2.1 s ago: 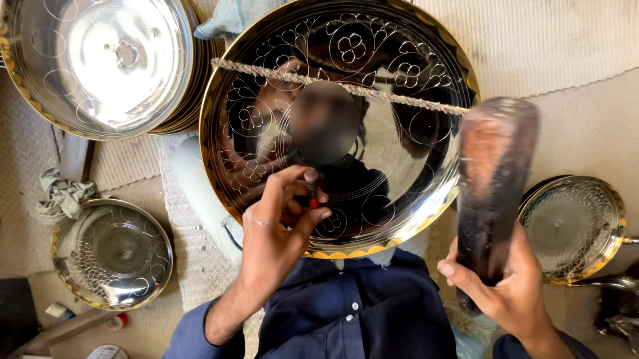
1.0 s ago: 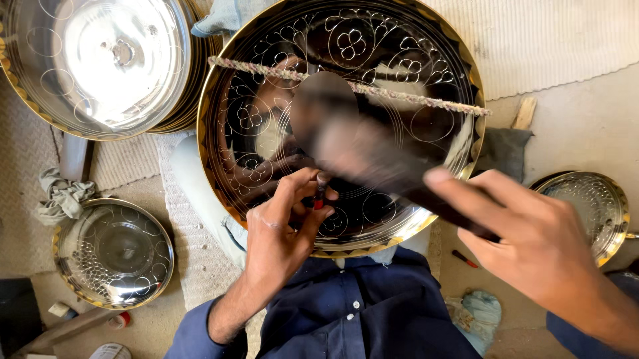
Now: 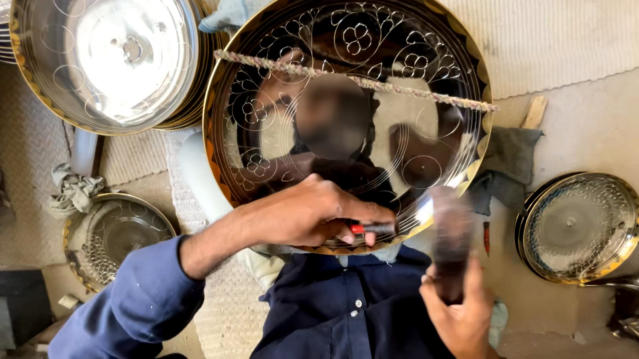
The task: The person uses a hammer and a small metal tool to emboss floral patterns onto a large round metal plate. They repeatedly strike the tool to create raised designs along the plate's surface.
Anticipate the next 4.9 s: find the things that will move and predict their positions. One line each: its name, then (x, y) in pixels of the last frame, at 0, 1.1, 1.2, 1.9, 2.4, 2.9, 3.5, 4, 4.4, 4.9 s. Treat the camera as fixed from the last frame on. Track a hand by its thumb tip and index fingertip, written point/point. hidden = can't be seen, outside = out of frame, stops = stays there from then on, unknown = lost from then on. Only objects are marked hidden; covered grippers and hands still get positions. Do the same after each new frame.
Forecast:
dark wooden mallet: (451, 244) (442, 194) (431, 190) (386, 154) (388, 148) (420, 192) (423, 234) (510, 206) (428, 189) (408, 161)
small metal punch with red band: (371, 228) (344, 193) (341, 192) (297, 192) (300, 191) (339, 199) (366, 223) (352, 198) (337, 188) (315, 185)
left hand: (349, 238)/(396, 215) (332, 213)/(354, 175) (331, 208)/(347, 168) (309, 203)/(286, 176) (312, 205)/(291, 174) (336, 214)/(348, 173) (340, 232)/(388, 209) (338, 219)/(362, 179) (328, 210)/(340, 170) (321, 207)/(310, 172)
right hand: (425, 279)/(472, 245) (463, 242)/(472, 198) (456, 236)/(458, 175) (447, 197)/(401, 130) (445, 193)/(395, 124) (464, 248)/(445, 184) (433, 276)/(454, 234) (462, 250)/(517, 203) (460, 237)/(453, 172) (457, 209)/(434, 144)

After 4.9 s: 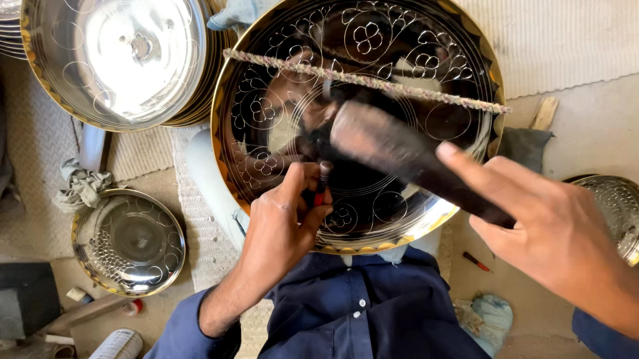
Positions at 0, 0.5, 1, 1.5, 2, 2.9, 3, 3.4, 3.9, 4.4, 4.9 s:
dark wooden mallet: (417, 163) (468, 177) (430, 230) (453, 211) (510, 196) (552, 196) (510, 186) (418, 163) (392, 161) (435, 97) (414, 178)
small metal punch with red band: (321, 185) (342, 186) (359, 203) (356, 201) (351, 195) (359, 196) (359, 196) (329, 186) (319, 193) (315, 190) (334, 193)
left hand: (327, 207)/(317, 172) (336, 214)/(344, 170) (340, 225)/(370, 191) (335, 219)/(367, 185) (340, 220)/(361, 181) (348, 219)/(373, 174) (350, 217)/(374, 175) (331, 209)/(329, 163) (329, 207)/(309, 178) (331, 203)/(310, 177) (341, 210)/(332, 177)
right hand: (466, 213)/(445, 146) (475, 234)/(500, 171) (446, 278)/(458, 224) (453, 259)/(482, 204) (471, 251)/(538, 196) (486, 242)/(556, 188) (480, 240)/(530, 179) (467, 215)/(448, 148) (456, 202)/(408, 141) (463, 177)/(473, 80) (486, 220)/(438, 154)

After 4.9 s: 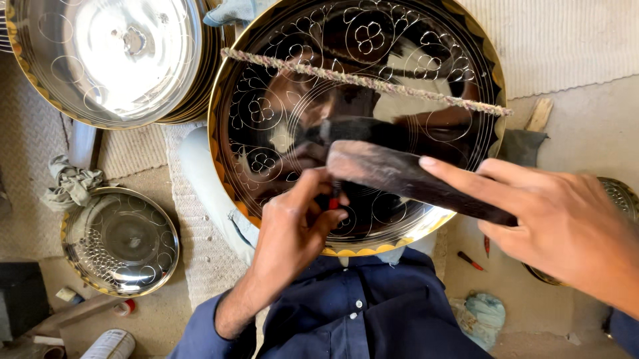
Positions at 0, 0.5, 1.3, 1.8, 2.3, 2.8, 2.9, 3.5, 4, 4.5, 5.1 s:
dark wooden mallet: (414, 179) (464, 220) (458, 170) (389, 168) (375, 126) (396, 169) (381, 140) (439, 180) (486, 239) (481, 282) (451, 271)
small metal punch with red band: (334, 195) (378, 215) (322, 192) (309, 202) (305, 203) (312, 207) (310, 200) (355, 198) (382, 210) (395, 248) (392, 256)
left hand: (342, 212)/(333, 179) (361, 233)/(399, 201) (333, 212)/(317, 175) (324, 211)/(299, 187) (328, 212)/(293, 193) (330, 213)/(296, 197) (330, 214)/(299, 194) (352, 224)/(360, 182) (364, 227)/(398, 204) (367, 249)/(420, 242) (370, 261)/(420, 251)
right hand: (486, 222)/(439, 157) (455, 271)/(482, 211) (485, 212)/(501, 158) (450, 195)/(393, 142) (459, 164)/(395, 107) (454, 191)/(382, 130) (452, 192)/(391, 119) (484, 229)/(469, 159) (458, 292)/(505, 228) (443, 301)/(477, 281) (448, 299)/(479, 291)

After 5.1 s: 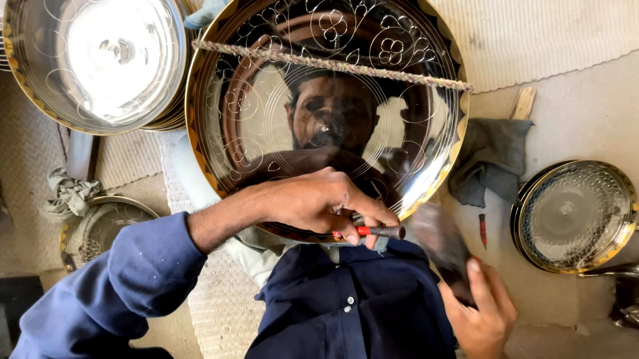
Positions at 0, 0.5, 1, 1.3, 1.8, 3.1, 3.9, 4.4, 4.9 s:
dark wooden mallet: (444, 251) (478, 276) (544, 294) (481, 258) (469, 220) (446, 173) (496, 96) (442, 188) (471, 230)
small metal punch with red band: (377, 231) (377, 241) (384, 226) (385, 226) (346, 174) (364, 182) (336, 175) (370, 184) (391, 214)
left hand: (357, 239)/(403, 223) (350, 239)/(405, 239) (355, 226)/(408, 220) (357, 230)/(410, 217) (347, 191)/(355, 154) (358, 205)/(378, 163) (346, 189)/(329, 151) (363, 200)/(385, 162) (369, 225)/(411, 201)
right hand: (445, 281)/(471, 267) (452, 276)/(503, 278) (461, 282)/(538, 277) (453, 270)/(509, 250) (444, 255)/(486, 218) (474, 222)/(473, 152) (473, 176)/(490, 103) (480, 231)/(469, 174) (457, 258)/(499, 226)

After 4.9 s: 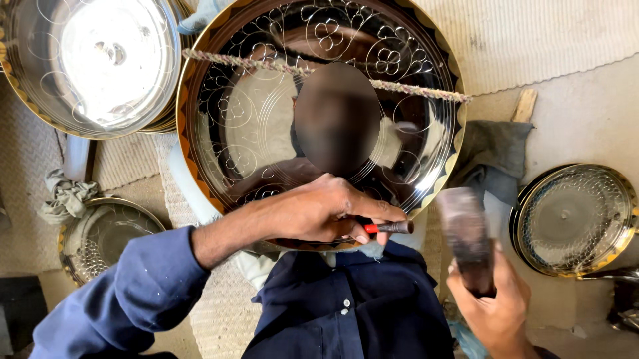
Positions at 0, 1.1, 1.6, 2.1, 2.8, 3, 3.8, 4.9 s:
dark wooden mallet: (467, 241) (470, 240) (447, 207) (460, 107) (417, 157) (425, 168) (491, 133) (523, 182)
small metal punch with red band: (387, 227) (384, 222) (339, 183) (314, 186) (342, 180) (350, 183) (280, 206) (308, 165)
left hand: (365, 238)/(407, 215) (365, 230)/(411, 210) (340, 195)/(348, 162) (331, 196)/(306, 170) (347, 201)/(339, 165) (347, 206)/(349, 165) (288, 190)/(282, 186) (320, 180)/(304, 148)
right hand: (453, 268)/(495, 239) (462, 267)/(500, 241) (461, 245)/(473, 197) (475, 170)/(492, 98) (470, 194)/(437, 129) (476, 213)/(447, 144) (435, 180)/(498, 134) (443, 216)/(468, 210)

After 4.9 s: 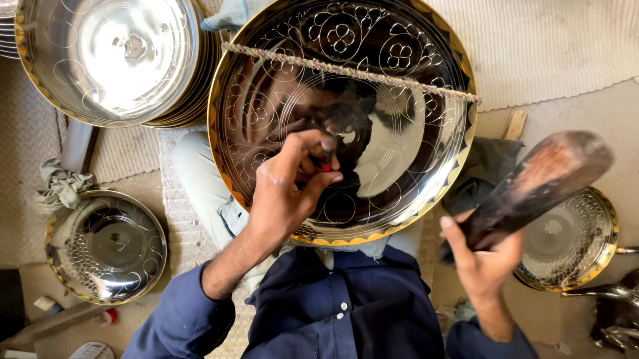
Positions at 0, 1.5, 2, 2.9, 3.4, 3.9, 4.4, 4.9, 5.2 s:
dark wooden mallet: (527, 191) (443, 189) (486, 195) (553, 232) (463, 149) (406, 156) (408, 157) (461, 185) (461, 190)
small metal punch with red band: (326, 158) (371, 178) (372, 186) (375, 183) (347, 161) (322, 167) (315, 169) (353, 175) (372, 182)
left hand: (336, 174)/(325, 140) (346, 185)/(385, 164) (350, 196)/(386, 173) (352, 193)/(394, 168) (329, 171)/(350, 145) (324, 174)/(319, 139) (324, 173)/(316, 148) (357, 190)/(358, 156) (358, 195)/(385, 162)
right hand: (448, 220)/(472, 216) (461, 233)/(482, 186) (463, 231)/(513, 189) (479, 232)/(557, 213) (465, 201)/(496, 142) (475, 187)/(427, 129) (472, 201)/(444, 142) (470, 218)/(497, 176) (468, 223)/(496, 185)

